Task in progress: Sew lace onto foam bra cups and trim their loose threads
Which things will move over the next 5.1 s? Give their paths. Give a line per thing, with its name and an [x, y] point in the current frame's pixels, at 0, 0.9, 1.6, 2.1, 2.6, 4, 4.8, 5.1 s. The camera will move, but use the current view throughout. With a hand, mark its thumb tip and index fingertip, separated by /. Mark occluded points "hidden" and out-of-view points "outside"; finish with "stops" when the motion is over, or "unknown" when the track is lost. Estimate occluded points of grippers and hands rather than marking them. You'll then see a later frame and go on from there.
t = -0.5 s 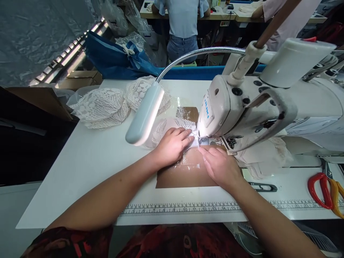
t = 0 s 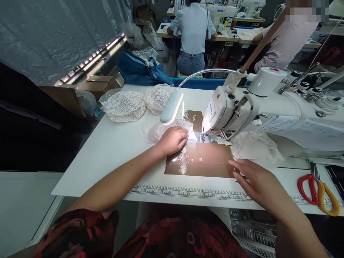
foam bra cup with white lace: [183, 129] [190, 167] [187, 173] [188, 173] [195, 170] [189, 179] [206, 180] [207, 176]
foam bra cup with white lace: [156, 133] [156, 133] [156, 133] [156, 133] [156, 133] [156, 133] [174, 154] [174, 157]
small black thread snips: [254, 176] [254, 178] [206, 155] [209, 155] [213, 155] [206, 160] [210, 177] [214, 153]
left hand: [189, 141]/[192, 142] [194, 154]/[190, 154] [195, 155]/[196, 157] [197, 158]/[197, 160] [175, 158]/[176, 154] [200, 160]/[201, 162] [180, 138]/[179, 140] [186, 140]/[182, 143]
right hand: [236, 172]/[228, 161] [250, 180]/[245, 173] [202, 160]/[196, 153] [199, 156]/[197, 152] [206, 158]/[206, 160] [200, 163]/[198, 159] [219, 178]/[215, 181] [206, 159]/[204, 150]

